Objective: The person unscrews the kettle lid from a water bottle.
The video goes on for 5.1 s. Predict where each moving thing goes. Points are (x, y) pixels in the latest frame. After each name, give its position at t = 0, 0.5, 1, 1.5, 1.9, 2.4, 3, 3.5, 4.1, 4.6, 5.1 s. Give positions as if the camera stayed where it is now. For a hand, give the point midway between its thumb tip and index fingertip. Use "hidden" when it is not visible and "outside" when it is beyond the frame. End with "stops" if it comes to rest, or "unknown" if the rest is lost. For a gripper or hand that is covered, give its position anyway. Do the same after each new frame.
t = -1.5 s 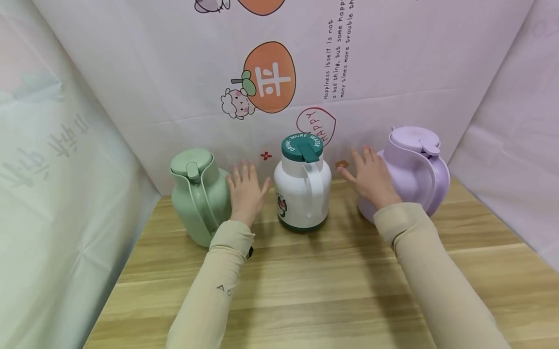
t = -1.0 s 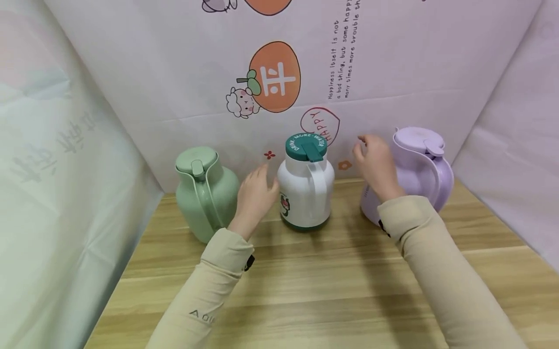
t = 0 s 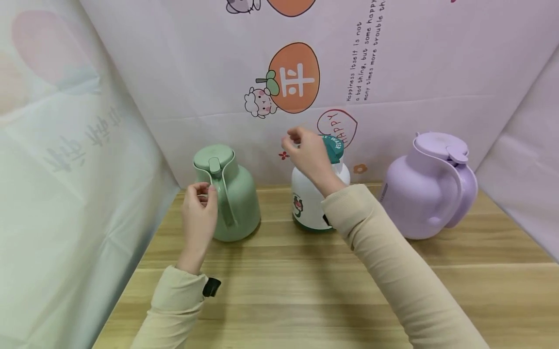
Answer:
green thermos kettle: (229, 199) (229, 199) (227, 198) (227, 198) (229, 200) (233, 207) stops
light green and white screw lid: (213, 157) (213, 157) (213, 156) (213, 156) (216, 159) (221, 163) stops
left hand: (216, 185) (222, 180) (224, 183) (224, 185) (226, 189) (232, 195) (235, 199) (236, 199) (232, 204) (236, 201) (237, 199)
right hand: (290, 136) (264, 150) (257, 157) (251, 161) (245, 164) (237, 167) (233, 167) (234, 168) (235, 172) (236, 168) (238, 165)

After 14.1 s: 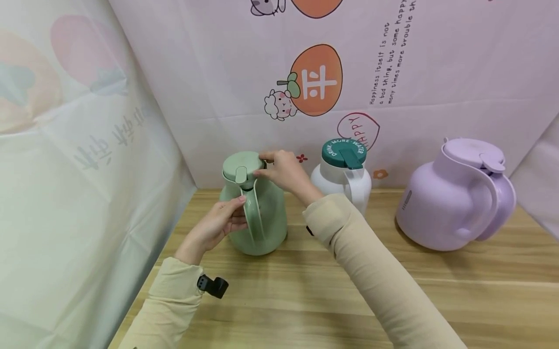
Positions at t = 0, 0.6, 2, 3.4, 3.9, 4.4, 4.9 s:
light green and white screw lid: (243, 165) (242, 165) (241, 164) (273, 149) (284, 157) (295, 175) (299, 189)
right hand: (261, 164) (249, 165) (247, 162) (287, 144) (295, 153) (306, 171) (311, 186)

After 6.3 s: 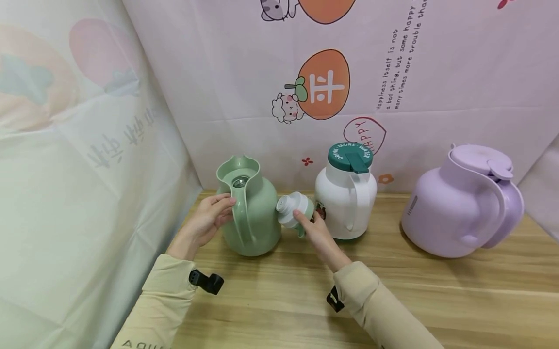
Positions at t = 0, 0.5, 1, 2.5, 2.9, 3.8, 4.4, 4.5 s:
green thermos kettle: (249, 210) (231, 210) (218, 209) stops
light green and white screw lid: (295, 210) (274, 210) (261, 210) (265, 231) (267, 232) (268, 232) stops
left hand: (242, 198) (219, 199) (204, 200) (203, 203) (202, 202) (189, 182) (214, 178) (218, 179)
right hand: (305, 209) (282, 212) (269, 214) (278, 235) (284, 236) (284, 237) (292, 223) (291, 219)

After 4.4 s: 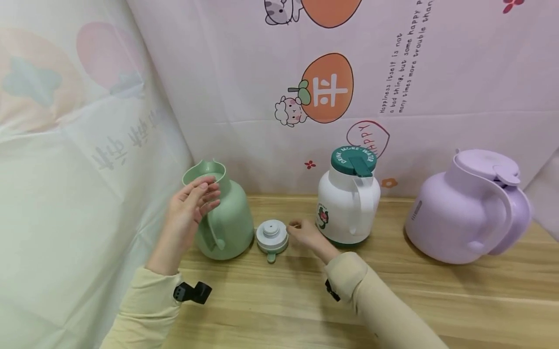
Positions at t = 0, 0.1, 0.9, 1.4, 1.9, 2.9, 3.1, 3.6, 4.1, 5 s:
white thermos kettle: (348, 204) (348, 204) (348, 204) (348, 204) (348, 204) (346, 204) (345, 204) (338, 205) (333, 206) (333, 207)
teal lid with white lettering: (354, 160) (354, 160) (354, 160) (354, 160) (352, 159) (345, 160) (343, 161) (337, 161) (333, 163) (333, 165)
left hand: (217, 180) (221, 181) (289, 207) (327, 199) (356, 202) (358, 202) (355, 201) (349, 201) stops
right hand: (294, 226) (294, 222) (355, 143) (366, 148) (362, 154) (358, 158) (355, 158) (351, 159) (346, 159) (345, 163)

